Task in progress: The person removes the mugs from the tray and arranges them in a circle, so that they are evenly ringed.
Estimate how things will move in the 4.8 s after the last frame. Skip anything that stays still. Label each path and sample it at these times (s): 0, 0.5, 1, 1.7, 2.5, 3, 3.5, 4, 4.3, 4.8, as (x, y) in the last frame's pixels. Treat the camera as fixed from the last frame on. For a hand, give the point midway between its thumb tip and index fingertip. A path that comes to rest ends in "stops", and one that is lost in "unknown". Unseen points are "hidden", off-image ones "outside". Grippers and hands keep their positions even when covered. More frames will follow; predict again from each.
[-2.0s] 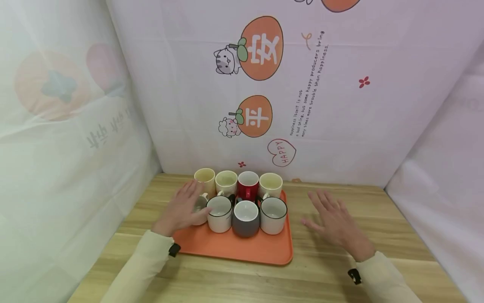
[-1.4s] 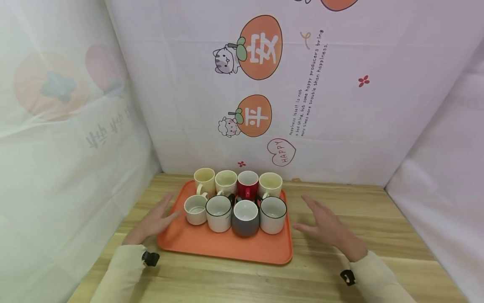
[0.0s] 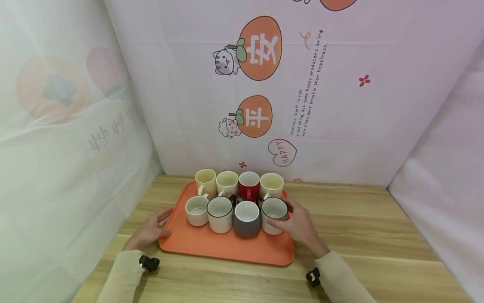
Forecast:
white mug with black rim: (275, 216) (274, 218) (280, 219) (315, 214) (337, 193) (341, 193) stops
right hand: (278, 211) (278, 212) (284, 213) (320, 205) (343, 186) (348, 187) (348, 190) (356, 187) (348, 182) (297, 190)

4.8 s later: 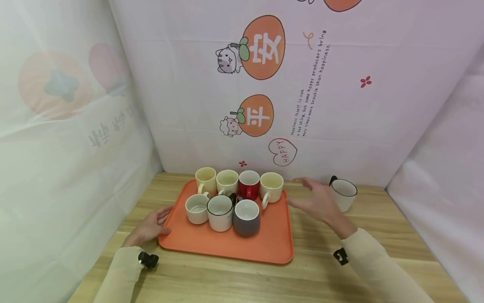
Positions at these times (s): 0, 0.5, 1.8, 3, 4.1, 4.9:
dark gray mug: (247, 218) (247, 218) (252, 221) (325, 211) (323, 205) (322, 204)
right hand: (298, 190) (260, 208) (254, 216) (327, 206) (333, 208) (308, 196)

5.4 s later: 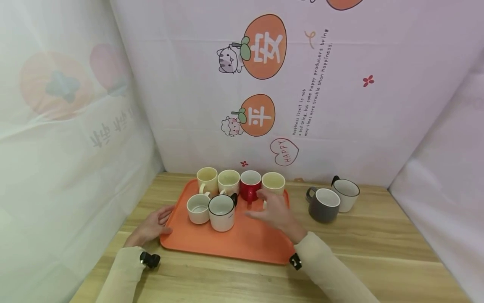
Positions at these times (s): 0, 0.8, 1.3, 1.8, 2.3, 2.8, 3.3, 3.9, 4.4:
white mug with black rim: (222, 213) (221, 212) (226, 220) (258, 229) (325, 234) (376, 219) (380, 205) (373, 205) (370, 205)
right hand: (255, 203) (224, 209) (229, 215) (262, 223) (331, 228) (384, 213) (388, 200) (381, 201) (380, 196)

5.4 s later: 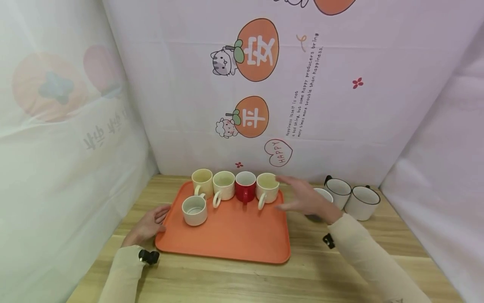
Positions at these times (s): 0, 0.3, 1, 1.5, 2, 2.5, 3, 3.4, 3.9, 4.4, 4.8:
short white mug: (194, 210) (194, 210) (194, 210) (194, 209) (196, 214) (224, 219) (297, 224) (372, 227) (389, 225) (384, 224) (383, 223)
right hand: (280, 192) (249, 202) (201, 213) (196, 209) (198, 212) (225, 217) (301, 220) (377, 225) (399, 222) (394, 222) (394, 223)

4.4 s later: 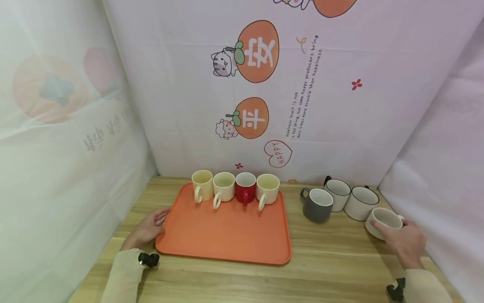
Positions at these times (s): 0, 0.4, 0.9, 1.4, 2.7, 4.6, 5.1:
right hand: (393, 221) (393, 223) (350, 202) (284, 199) (287, 199) unknown

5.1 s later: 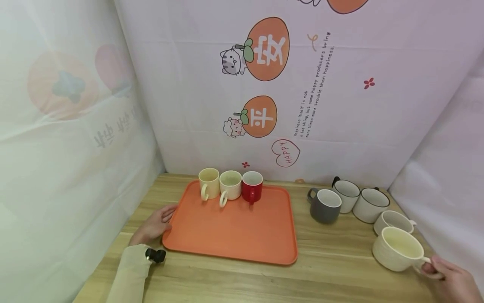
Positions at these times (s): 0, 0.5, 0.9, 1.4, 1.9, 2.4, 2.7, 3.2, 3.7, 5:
red mug: (252, 187) (252, 187) (252, 187) (252, 187) (252, 187) (252, 185) (251, 191) (262, 206) (296, 225) hidden

